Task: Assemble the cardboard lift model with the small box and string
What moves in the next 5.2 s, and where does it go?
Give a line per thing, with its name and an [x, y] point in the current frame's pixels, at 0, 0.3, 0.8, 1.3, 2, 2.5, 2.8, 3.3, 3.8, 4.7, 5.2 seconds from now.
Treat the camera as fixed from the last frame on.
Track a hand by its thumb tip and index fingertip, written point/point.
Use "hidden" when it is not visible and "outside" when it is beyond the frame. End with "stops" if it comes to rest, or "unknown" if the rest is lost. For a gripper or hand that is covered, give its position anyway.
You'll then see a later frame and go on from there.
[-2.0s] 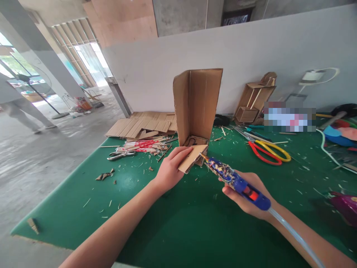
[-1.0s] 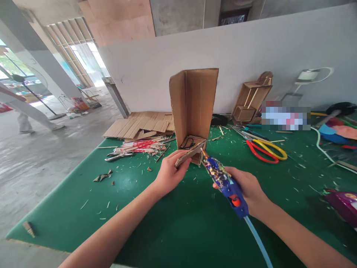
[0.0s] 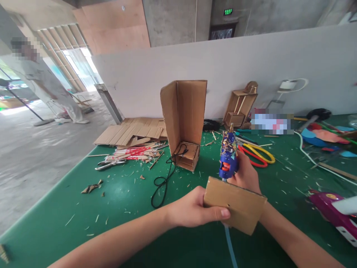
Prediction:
small rectangular cardboard piece: [235, 205] [236, 204] [224, 198] [209, 192] [198, 189] [183, 183] [187, 186] [181, 170] [192, 168] [194, 165] [194, 165]
blue hot glue gun with glue stick: [228, 154] [227, 156] [223, 153] [219, 154] [230, 152] [240, 155] [240, 157] [242, 158] [237, 156] [237, 158] [236, 159]
left hand: [231, 215]/[238, 207] [232, 217]/[237, 211] [228, 208]/[231, 203] [214, 198]/[216, 197] [198, 196]/[200, 183] [181, 187]/[180, 176] [184, 192]/[179, 186] [178, 176]/[177, 170] [188, 173]/[185, 170] [209, 178]/[210, 179] [211, 181]/[211, 180]
right hand: [229, 168]/[226, 155] [229, 170]/[226, 154] [223, 168]/[225, 149] [219, 166]/[217, 154] [223, 167]/[231, 158] [226, 171]/[235, 157] [226, 174]/[235, 159] [228, 176]/[239, 164] [225, 172]/[235, 162] [225, 175]/[232, 160] [222, 180]/[226, 167]

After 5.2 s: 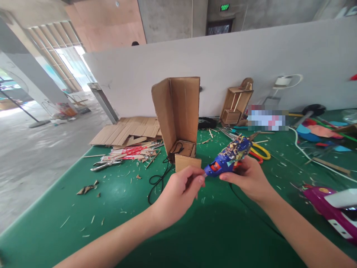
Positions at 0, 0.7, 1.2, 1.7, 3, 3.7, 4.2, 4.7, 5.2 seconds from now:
small rectangular cardboard piece: [188, 163] [188, 163] [189, 167] [178, 158] [176, 154] [177, 155] [177, 154] [176, 155] [175, 158]
blue hot glue gun with glue stick: [229, 156] [216, 158] [229, 150] [230, 185] [213, 192] [220, 171] [217, 178] [211, 192] [217, 183]
left hand: [204, 179]/[205, 178] [207, 190]/[205, 189] [180, 170]/[178, 166] [167, 170]/[166, 170] [164, 166]/[165, 166] stops
right hand: [215, 178]/[220, 164] [214, 174]/[213, 163] [218, 161]/[218, 157] [212, 190]/[214, 189] [200, 197]/[209, 198] [208, 178]/[215, 183] [205, 186]/[214, 189] [201, 196]/[209, 196] [206, 190]/[205, 186]

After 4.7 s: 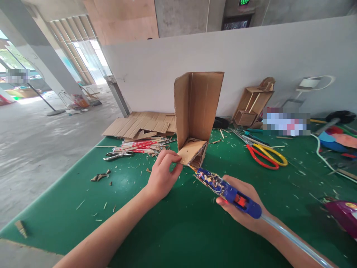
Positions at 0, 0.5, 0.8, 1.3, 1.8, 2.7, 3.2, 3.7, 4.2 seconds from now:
small rectangular cardboard piece: [191, 152] [191, 154] [191, 152] [188, 157] [181, 161] stops
blue hot glue gun with glue stick: [228, 193] [235, 184] [247, 189] [257, 184] [262, 208] [224, 170] [221, 174] [217, 171] [218, 170]
left hand: [177, 162]/[180, 161] [178, 161]/[181, 160] [178, 165]/[179, 162] [178, 164]/[178, 159] [176, 166]/[182, 163] [170, 167]/[173, 165] [172, 168]/[175, 166] stops
right hand: [216, 196]/[225, 197] [222, 190]/[221, 186] [228, 192]/[229, 190] [238, 190]/[233, 187] [233, 205]/[230, 196] [216, 179]/[214, 187] [212, 181]/[210, 189] [208, 179]/[209, 188] [208, 178]/[213, 192]

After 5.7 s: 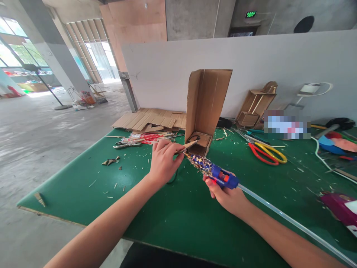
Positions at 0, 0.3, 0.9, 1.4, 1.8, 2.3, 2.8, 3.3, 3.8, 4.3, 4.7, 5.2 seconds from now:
blue hot glue gun with glue stick: [213, 171] [212, 171] [213, 169] [215, 164] [214, 168] [214, 167] [217, 162] [216, 166] [217, 162] [219, 157] [221, 155] [219, 158]
right hand: [204, 179]/[206, 182] [203, 177]/[208, 183] [204, 177]/[210, 184] [206, 171]/[211, 181] [204, 176]/[209, 184] [204, 175]/[210, 184] [208, 168]/[212, 180] [206, 173]/[206, 175] [208, 168]/[211, 173] [210, 165]/[215, 174] [212, 163]/[219, 174] [210, 167]/[215, 173]

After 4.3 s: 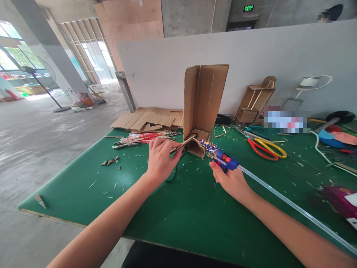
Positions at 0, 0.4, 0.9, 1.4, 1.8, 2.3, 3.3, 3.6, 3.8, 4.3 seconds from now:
small rectangular cardboard piece: [184, 144] [183, 144] [183, 143] [177, 145] [161, 147] [151, 145] [189, 139] stops
blue hot glue gun with glue stick: [218, 154] [220, 152] [218, 155] [230, 155] [230, 153] [222, 156] [225, 177] [224, 178] [224, 174] [223, 173]
left hand: [179, 147]/[179, 147] [180, 147]/[178, 147] [179, 147]/[179, 146] [170, 147]/[167, 146] [157, 151]/[151, 148] [142, 152]/[136, 148] [173, 147]/[178, 143] stops
right hand: [209, 162]/[214, 171] [210, 160]/[218, 171] [209, 164]/[214, 170] [218, 162]/[215, 162] [221, 159]/[214, 162] [214, 162]/[210, 166] [209, 181]/[220, 183] [208, 181]/[219, 183] [209, 176]/[217, 179] [208, 178]/[216, 181]

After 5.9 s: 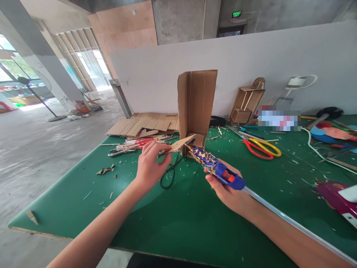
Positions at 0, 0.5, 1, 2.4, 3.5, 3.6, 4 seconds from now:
small rectangular cardboard piece: [180, 144] [180, 144] [179, 144] [178, 144] [182, 152] [183, 153] [186, 155]
blue hot glue gun with glue stick: [218, 168] [216, 173] [219, 168] [223, 155] [231, 139] stops
left hand: [167, 152]/[170, 151] [167, 151]/[170, 151] [166, 152]/[169, 151] [164, 153]/[166, 151] [168, 158]/[170, 157] [169, 159]/[172, 158] [172, 161]/[175, 160]
right hand: [205, 176]/[210, 177] [204, 180]/[210, 181] [206, 175]/[214, 179] [211, 160]/[216, 167] [238, 143]/[235, 133] [239, 143]/[236, 133] [237, 144]/[238, 136]

